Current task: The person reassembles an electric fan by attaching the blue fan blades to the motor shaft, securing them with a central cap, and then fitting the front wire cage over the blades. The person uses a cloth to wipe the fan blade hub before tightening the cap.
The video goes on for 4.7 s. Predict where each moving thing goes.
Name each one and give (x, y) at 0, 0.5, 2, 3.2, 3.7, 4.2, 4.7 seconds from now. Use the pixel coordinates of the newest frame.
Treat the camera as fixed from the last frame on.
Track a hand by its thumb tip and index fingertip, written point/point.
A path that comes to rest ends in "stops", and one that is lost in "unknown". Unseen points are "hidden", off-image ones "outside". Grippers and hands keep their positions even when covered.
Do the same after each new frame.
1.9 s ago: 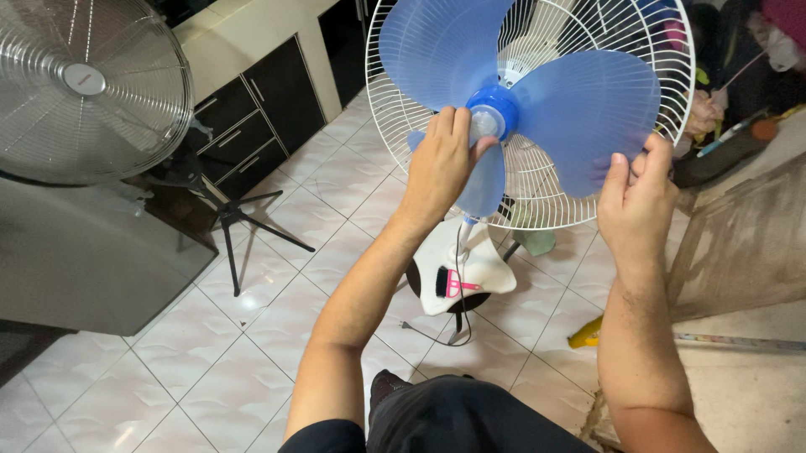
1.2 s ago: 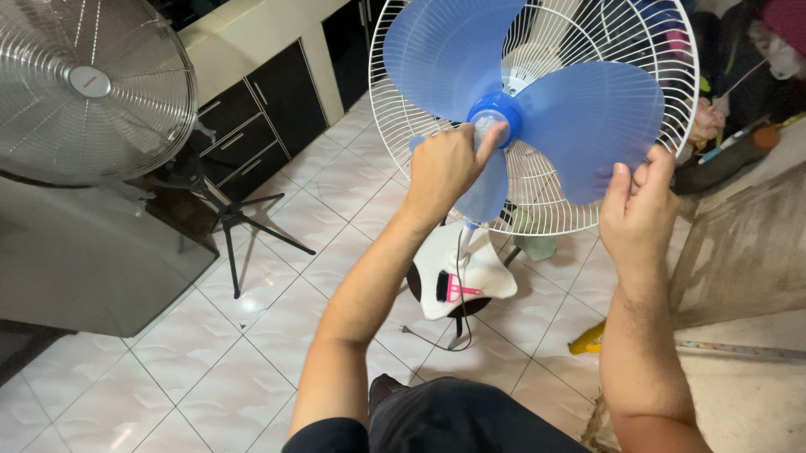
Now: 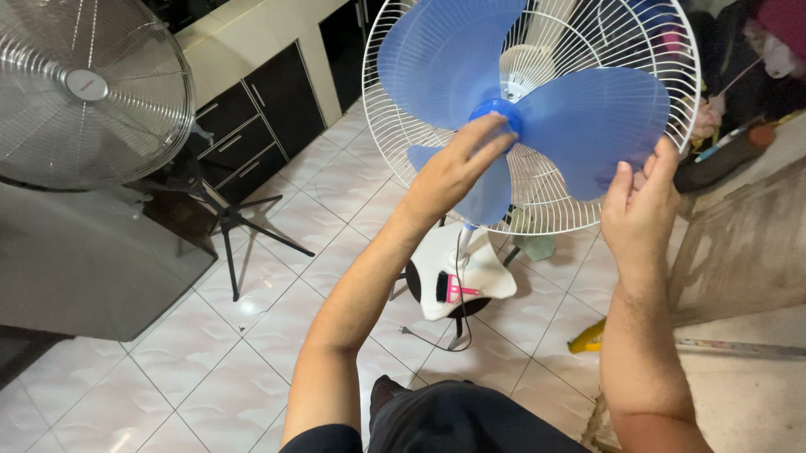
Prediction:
left hand: (487, 160)/(512, 135) (507, 114)/(475, 115) (507, 130)/(477, 123) (494, 129)/(462, 159) (497, 133)/(470, 118) (468, 103)/(476, 158) (476, 151)/(514, 149)

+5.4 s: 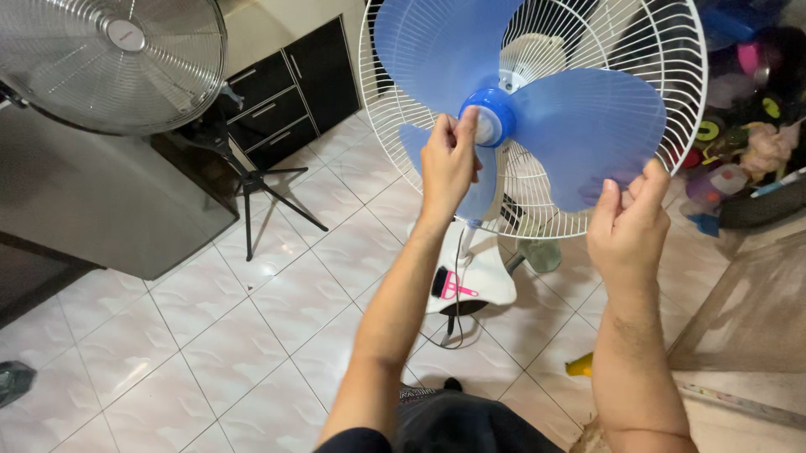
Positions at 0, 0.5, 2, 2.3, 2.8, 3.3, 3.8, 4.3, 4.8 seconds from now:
blue three-blade fan propeller: (494, 111) (488, 115) (487, 124) (497, 128) (478, 123) (482, 116) (483, 108) (486, 115) (496, 122)
small white fan blade cap: (481, 126) (477, 131) (464, 140) (465, 141) (461, 136) (468, 131) (475, 126) (478, 132) (470, 134)
left hand: (474, 114)/(465, 143) (458, 152)/(494, 123) (476, 159)/(452, 138) (476, 157)/(449, 137) (463, 158)/(458, 136) (465, 173)/(451, 136) (466, 138)/(471, 137) (457, 120)/(473, 140) (468, 139)/(455, 123)
right hand: (611, 183)/(639, 162) (610, 179)/(660, 135) (590, 197)/(611, 181) (505, 239)/(520, 225) (625, 152)/(634, 140) (625, 162)/(635, 152) (611, 158)/(624, 152) (622, 161)/(651, 136) (482, 274)/(482, 260)

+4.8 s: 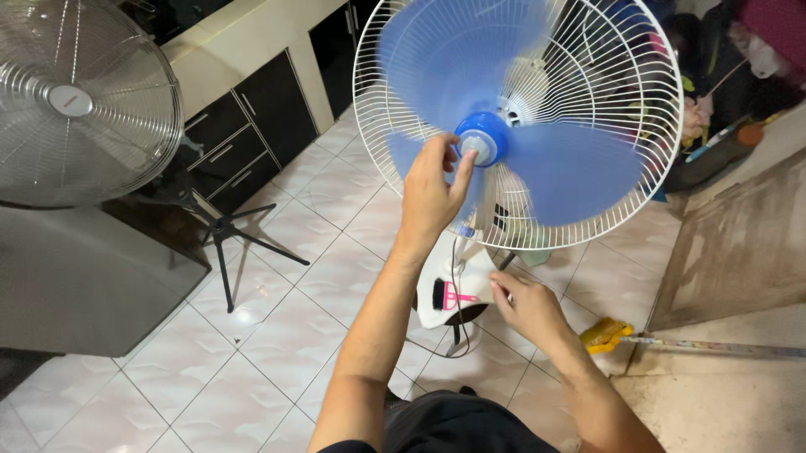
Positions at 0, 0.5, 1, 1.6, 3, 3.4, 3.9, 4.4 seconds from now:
left hand: (474, 154)/(458, 140) (493, 165)/(476, 136) (493, 147)/(461, 155) (491, 148)/(459, 143) (469, 185)/(466, 156) (457, 158)/(461, 157) (468, 124)/(454, 158) (476, 158)/(446, 135)
right hand: (497, 281)/(494, 267) (569, 225)/(583, 202) (517, 212)/(529, 191) (520, 209)/(527, 203) (541, 194)/(547, 184) (533, 196)/(541, 185) (535, 196)/(542, 186) (479, 220)/(479, 218)

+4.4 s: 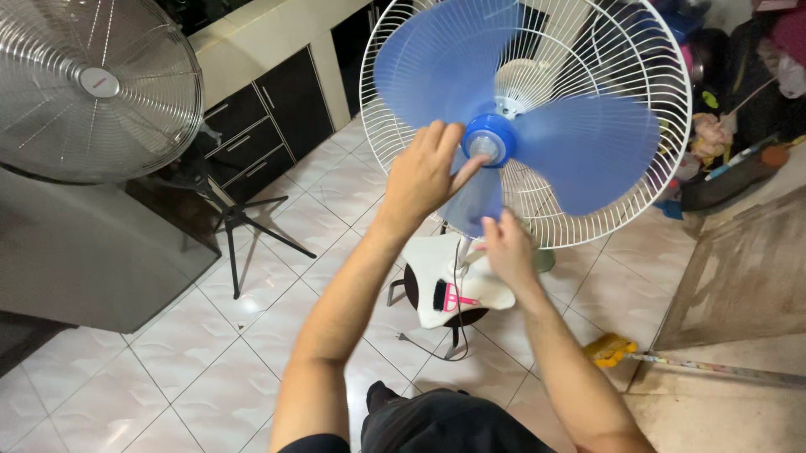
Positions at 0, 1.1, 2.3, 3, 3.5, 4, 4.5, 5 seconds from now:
left hand: (486, 158)/(458, 135) (490, 140)/(462, 158) (491, 143)/(465, 170) (499, 172)/(470, 157) (478, 163)/(479, 147) (506, 144)/(469, 163) (503, 161)/(461, 157) (494, 161)/(464, 152)
right hand: (488, 222)/(488, 221) (465, 216)/(465, 215) (565, 223)/(593, 204) (517, 228)/(523, 221) (599, 134)/(597, 122) (505, 224)/(510, 225) (500, 225)/(501, 210) (533, 195)/(535, 194)

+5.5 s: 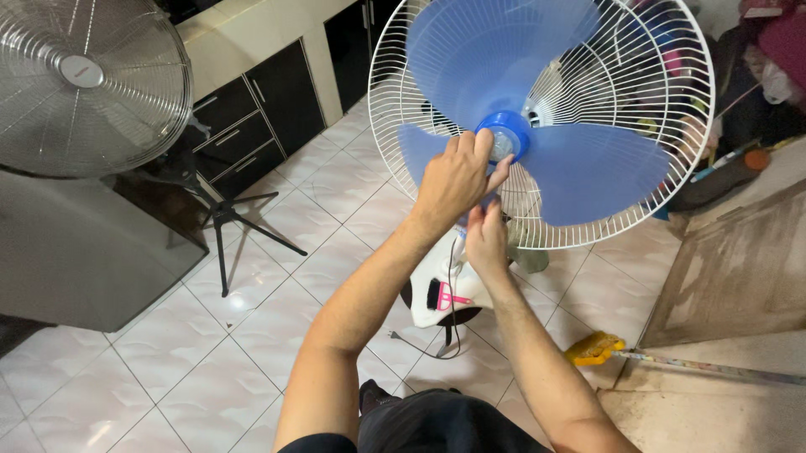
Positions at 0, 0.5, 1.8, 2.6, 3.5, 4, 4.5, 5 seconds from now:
blue three-blade fan propeller: (505, 130) (497, 126) (505, 110) (506, 112) (507, 115) (509, 121) (505, 124) (494, 119)
small white fan blade cap: (499, 145) (488, 143) (518, 127) (510, 128) (505, 131) (501, 137) stops
left hand: (513, 159)/(480, 147) (509, 162)/(469, 152) (508, 152)/(516, 120) (493, 151)/(519, 124) (502, 144)/(504, 122) (492, 152)/(488, 135) (512, 149)/(475, 143) (508, 150)/(480, 142)
right hand: (476, 203)/(481, 190) (636, 200)/(623, 198) (640, 112)/(632, 94) (541, 194)/(552, 156) (597, 171)/(628, 142) (599, 115)/(624, 82) (597, 127)/(604, 129) (512, 200)/(508, 192)

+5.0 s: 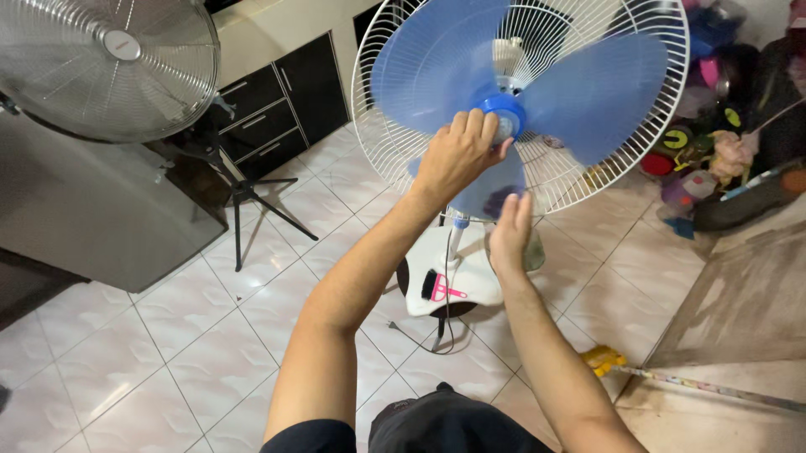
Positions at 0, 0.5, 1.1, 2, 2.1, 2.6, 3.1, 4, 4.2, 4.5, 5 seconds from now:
blue three-blade fan propeller: (502, 112) (500, 107) (494, 111) (537, 102) (534, 102) (498, 106) (559, 96) (549, 92) (542, 95) (530, 96) (513, 106)
small white fan blade cap: (500, 126) (497, 120) (490, 124) (514, 117) (512, 119) (505, 120) (522, 116) (531, 109) (525, 112) (517, 111) (508, 121)
left hand: (509, 141)/(480, 130) (458, 131)/(435, 107) (510, 137)/(474, 127) (526, 121)/(489, 118) (523, 119)/(486, 118) (517, 117)/(483, 126) (527, 128)/(500, 111) (546, 111)/(513, 101) (538, 121)/(505, 102) (533, 117)/(493, 113) (516, 113)/(487, 131)
right hand: (513, 193)/(511, 186) (590, 150)/(610, 117) (560, 191)/(574, 162) (626, 125)/(624, 121) (621, 136)/(619, 131) (536, 210)/(537, 195) (626, 110)/(634, 71) (618, 132)/(630, 101) (622, 114)/(635, 83) (583, 125)/(581, 118) (564, 161)/(558, 149)

